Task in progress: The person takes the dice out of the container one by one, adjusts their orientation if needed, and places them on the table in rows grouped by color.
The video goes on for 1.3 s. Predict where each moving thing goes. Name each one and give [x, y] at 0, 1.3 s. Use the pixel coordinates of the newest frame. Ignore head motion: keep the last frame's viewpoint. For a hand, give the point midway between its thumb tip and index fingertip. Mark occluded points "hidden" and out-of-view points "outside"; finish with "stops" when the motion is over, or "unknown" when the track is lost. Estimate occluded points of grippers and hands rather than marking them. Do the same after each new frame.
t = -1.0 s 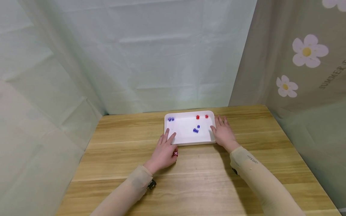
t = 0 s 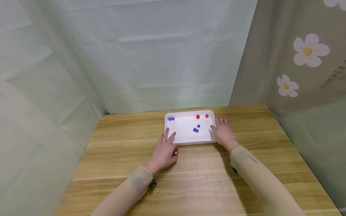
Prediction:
left hand: [170, 155] [187, 131]

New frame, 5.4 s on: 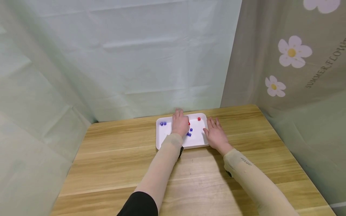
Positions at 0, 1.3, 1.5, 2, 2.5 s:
red die: [189, 124] [188, 127] [186, 128] [183, 131] [179, 140]
left hand: [181, 124] [183, 129] [181, 130] [178, 134] [173, 143]

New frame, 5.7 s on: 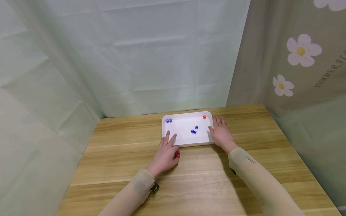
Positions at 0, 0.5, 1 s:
left hand: [172, 158] [173, 156] [183, 144]

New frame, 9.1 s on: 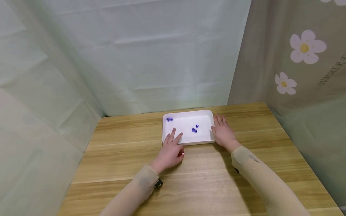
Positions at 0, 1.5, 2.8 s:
left hand: [176, 156] [179, 155] [180, 130]

